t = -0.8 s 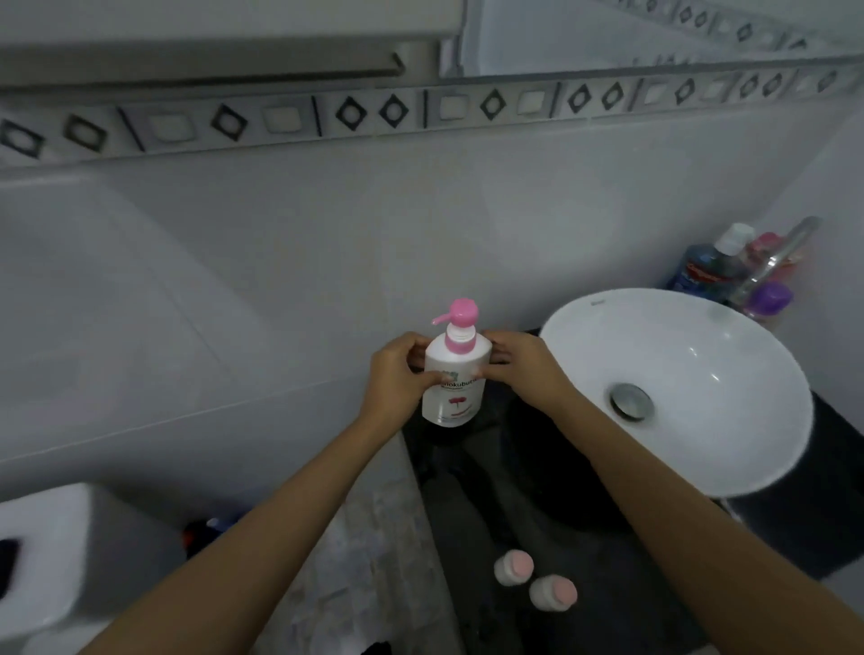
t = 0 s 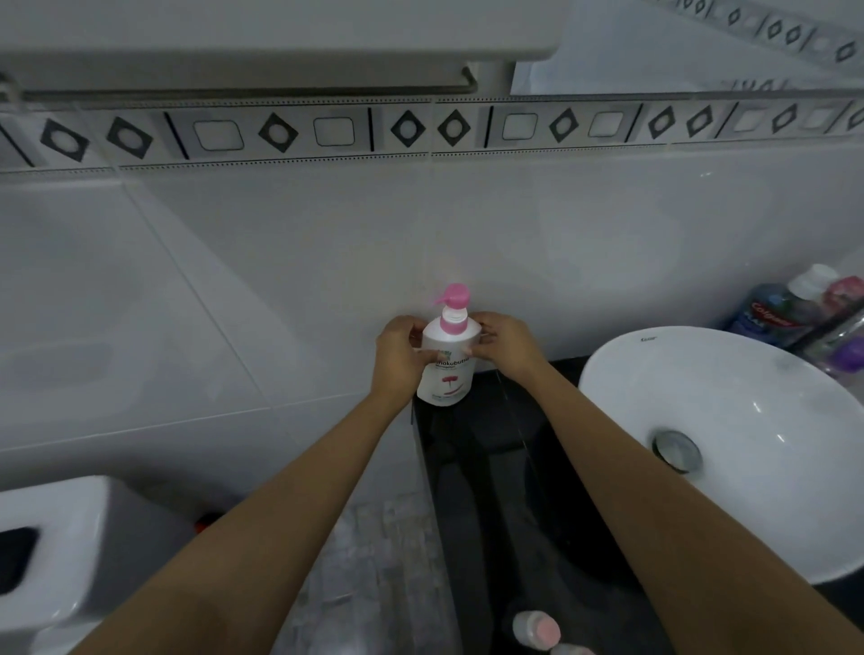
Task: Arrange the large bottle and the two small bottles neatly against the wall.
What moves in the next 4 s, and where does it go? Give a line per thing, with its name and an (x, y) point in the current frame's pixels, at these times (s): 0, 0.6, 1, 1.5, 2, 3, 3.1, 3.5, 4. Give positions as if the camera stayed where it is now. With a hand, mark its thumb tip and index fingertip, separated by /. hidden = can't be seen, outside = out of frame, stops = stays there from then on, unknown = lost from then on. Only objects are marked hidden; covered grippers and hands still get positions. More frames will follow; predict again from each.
small white bottle with pink cap: (536, 629) (536, 629) (536, 629) (536, 629) (526, 603) (435, 404) stops
small white bottle with pink cap: (571, 650) (571, 650) (571, 650) (571, 650) (564, 629) (469, 403) (467, 404) (466, 402) (463, 397)
left hand: (445, 358)/(429, 338) (442, 361)/(423, 327) (484, 436)/(486, 417) outside/(553, 592) (527, 632)/(535, 597) (444, 419)/(434, 405) (445, 417)/(435, 403) (444, 416)/(435, 402) (440, 416)/(433, 409)
right hand: (468, 353)/(463, 327) (472, 354)/(478, 325) (536, 420)/(542, 390) outside/(606, 612) outside/(568, 624) (470, 414)/(473, 404) (468, 414)/(472, 405) (468, 412)/(471, 401) (464, 410)/(469, 397)

